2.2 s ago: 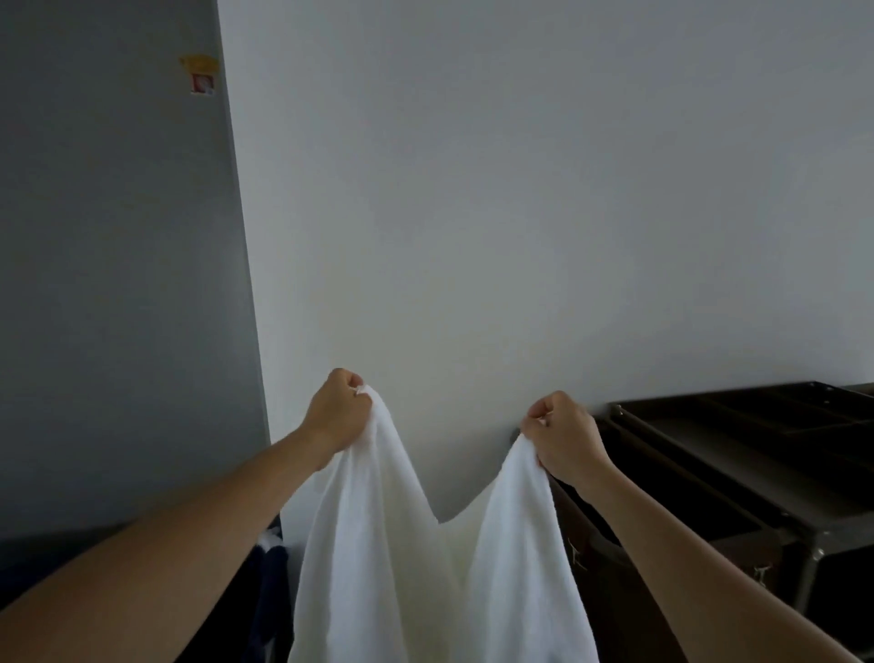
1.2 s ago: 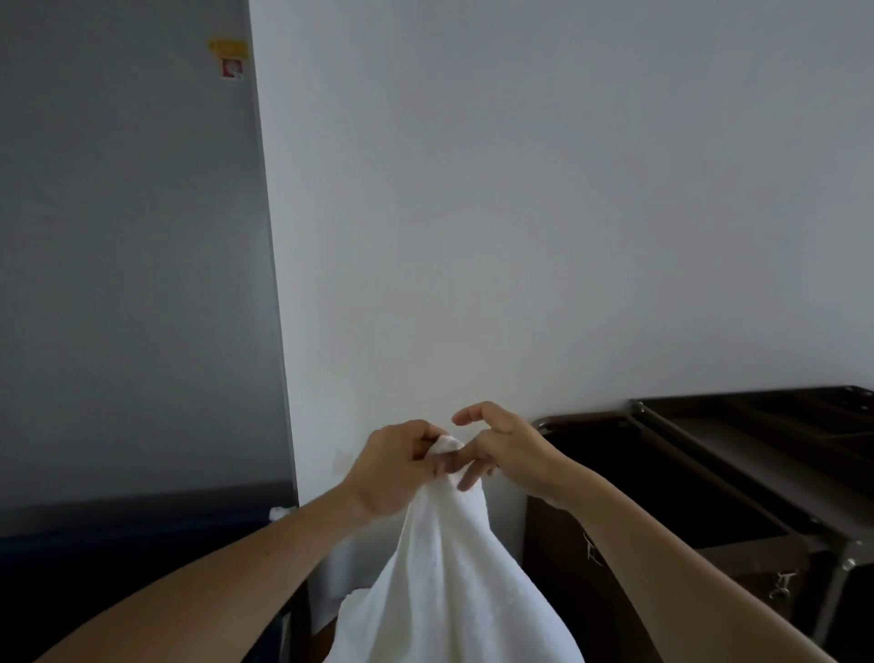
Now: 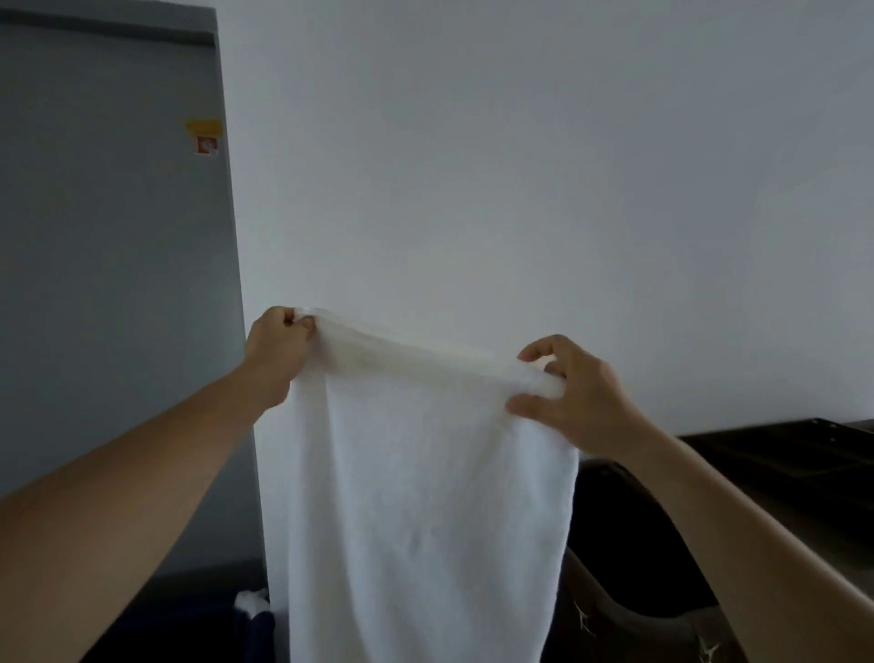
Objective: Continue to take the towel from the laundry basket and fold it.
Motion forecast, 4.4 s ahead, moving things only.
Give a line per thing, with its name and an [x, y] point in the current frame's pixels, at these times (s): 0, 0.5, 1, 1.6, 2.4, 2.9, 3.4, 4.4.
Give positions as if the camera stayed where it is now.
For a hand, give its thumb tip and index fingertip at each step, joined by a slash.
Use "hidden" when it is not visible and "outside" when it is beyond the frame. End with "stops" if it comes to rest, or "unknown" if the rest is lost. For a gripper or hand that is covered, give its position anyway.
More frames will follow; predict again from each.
white towel: [426, 499] [402, 562] [398, 576] [377, 597] [401, 518] [393, 455] [398, 471] [419, 384]
left hand: [306, 316]/[305, 324] [326, 361]/[329, 369] [305, 382]/[305, 385] [322, 398]/[323, 394] [273, 340]/[274, 339] [233, 258]/[234, 265] [242, 296]/[236, 296] [257, 239]/[252, 241]
right hand: [504, 403]/[518, 362] [497, 554]/[480, 519] [532, 520]/[543, 576] [508, 628]/[499, 632] [507, 416]/[549, 412] [516, 281]/[531, 253] [524, 304]/[539, 310] [535, 259]/[546, 263]

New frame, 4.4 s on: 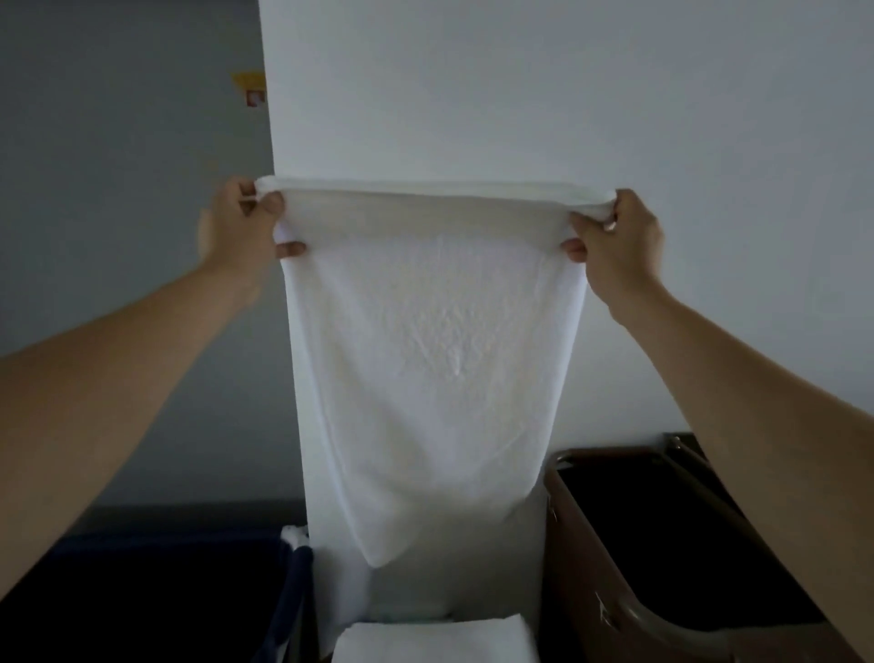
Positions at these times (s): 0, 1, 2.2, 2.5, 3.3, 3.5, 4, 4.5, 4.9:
white towel: [434, 355] outside outside outside outside outside outside outside outside
left hand: [273, 196]/[268, 198] [306, 580]/[307, 580] [340, 649]/outside outside outside outside outside outside outside
right hand: [576, 219]/[589, 225] [539, 592]/[539, 587] [504, 641]/[525, 642] outside outside outside outside outside outside

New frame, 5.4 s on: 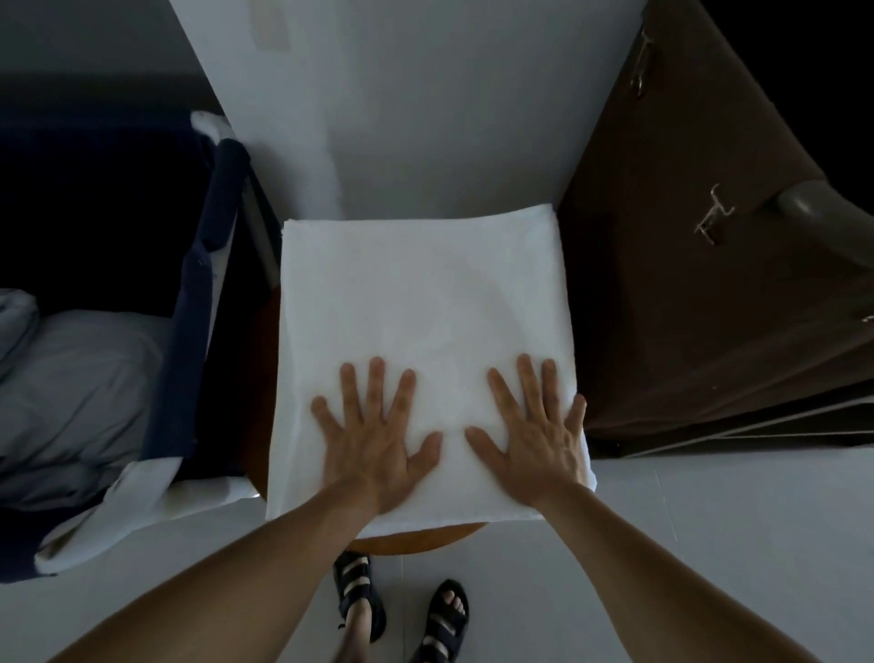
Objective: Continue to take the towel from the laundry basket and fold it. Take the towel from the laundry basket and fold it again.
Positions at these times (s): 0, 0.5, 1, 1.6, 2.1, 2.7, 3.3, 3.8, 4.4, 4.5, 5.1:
white towel: [179, 395] [179, 395] [179, 395] [179, 395] [179, 395] [179, 395] [179, 395] [179, 395] [132, 386] [105, 371] outside
left hand: [435, 431]/[401, 369] [401, 270]/[362, 224] [408, 293]/[371, 248] [431, 407]/[388, 332] [423, 458]/[386, 381] [211, 348]/[188, 292] [57, 348]/[53, 321] [136, 391]/[142, 375] [87, 374]/[84, 340] [58, 365]/[63, 317] outside
right hand: [472, 427]/[497, 367] [438, 282]/[466, 233] [436, 299]/[465, 254] [435, 434]/[451, 343] [446, 477]/[462, 387] [261, 398]/[279, 315] [99, 383]/[129, 327] [188, 433]/[222, 379] [122, 370]/[151, 364] [89, 344]/[114, 345] outside

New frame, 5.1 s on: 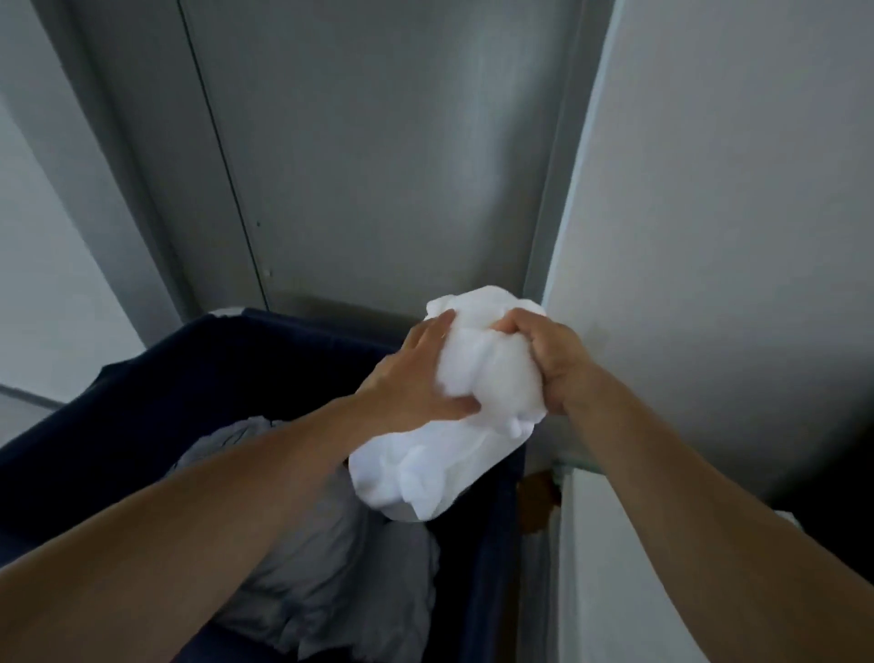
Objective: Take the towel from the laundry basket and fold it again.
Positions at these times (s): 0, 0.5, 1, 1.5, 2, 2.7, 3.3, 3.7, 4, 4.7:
white towel: [457, 410] [706, 419] outside outside outside outside outside outside outside outside
left hand: [483, 411]/[451, 306] [850, 269]/[739, 239] outside outside outside outside outside outside outside outside
right hand: [491, 331]/[492, 337] outside outside outside outside outside outside outside outside outside

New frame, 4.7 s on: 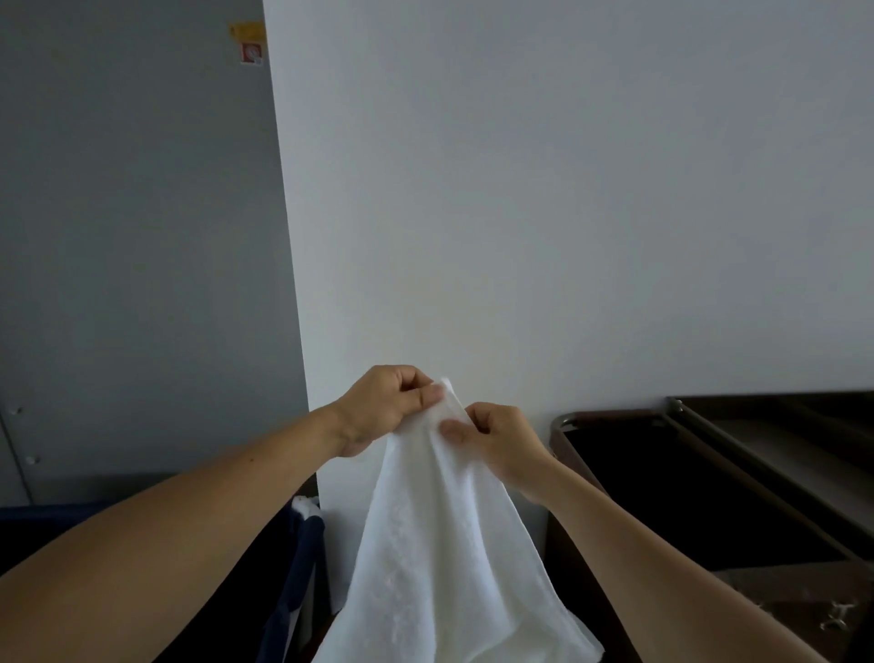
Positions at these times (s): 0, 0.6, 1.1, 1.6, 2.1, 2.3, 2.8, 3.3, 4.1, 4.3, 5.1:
white towel: [448, 547] [410, 441] [370, 403] [373, 341] [396, 357] [396, 366] [410, 361] [402, 377] [417, 409] [419, 437] [451, 502]
left hand: [444, 387]/[436, 404] [399, 224]/[402, 242] [393, 171]/[386, 190] [392, 85]/[397, 105] [425, 121]/[428, 140] [425, 134]/[424, 153] [431, 136]/[424, 157] [367, 148]/[358, 174] [351, 184]/[348, 207] [359, 214]/[354, 235] [361, 309]/[380, 277]
right hand: [441, 426]/[465, 443] [443, 407]/[443, 431] [415, 362]/[409, 347] [390, 347]/[388, 370] [428, 326]/[420, 297] [451, 307]/[449, 290] [466, 346]/[483, 375] [491, 399]/[515, 422] [527, 426]/[560, 454] [545, 450]/[572, 480] [534, 417]/[534, 431]

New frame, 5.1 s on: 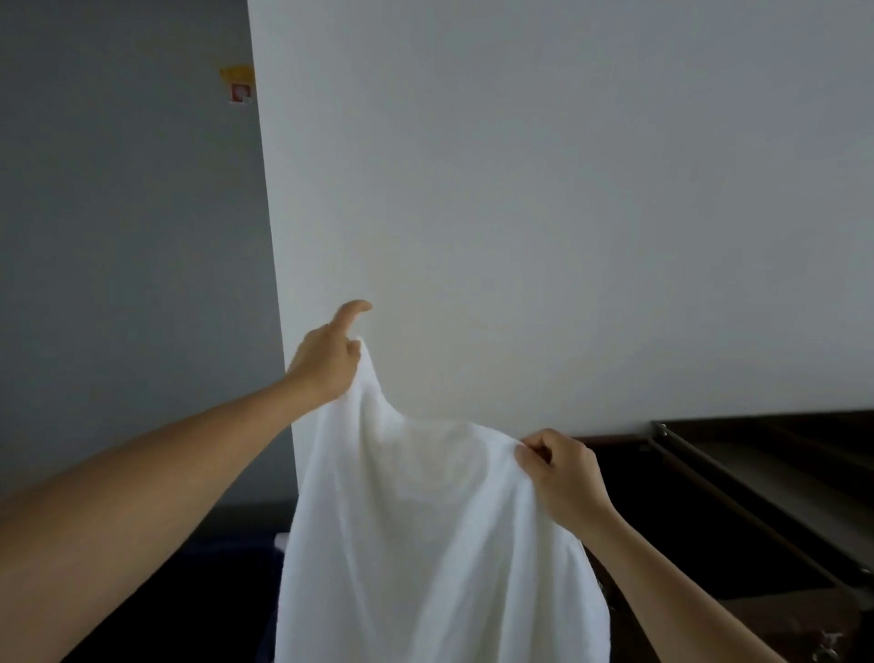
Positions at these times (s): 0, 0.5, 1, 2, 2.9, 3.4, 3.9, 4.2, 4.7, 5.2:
white towel: [437, 540] [461, 586] [427, 548] [436, 556] [450, 610] [448, 635] [453, 647] [430, 608] [400, 503] [404, 389]
left hand: [346, 343]/[365, 310] [462, 457]/[448, 457] [405, 349]/[389, 363] [384, 362]/[380, 371] [429, 433]/[435, 400] [470, 471]/[468, 474] [468, 488]/[459, 484] [426, 400]/[424, 401] [329, 313]/[326, 316] [265, 225]/[263, 243]
right hand: [519, 449]/[519, 463] [445, 438]/[454, 436] [527, 472]/[528, 478] [581, 540]/[601, 571] [539, 513]/[539, 510] [494, 470]/[484, 451] [494, 490]/[470, 454] [493, 578]/[491, 548] [536, 501]/[548, 504] [530, 239]/[553, 239]

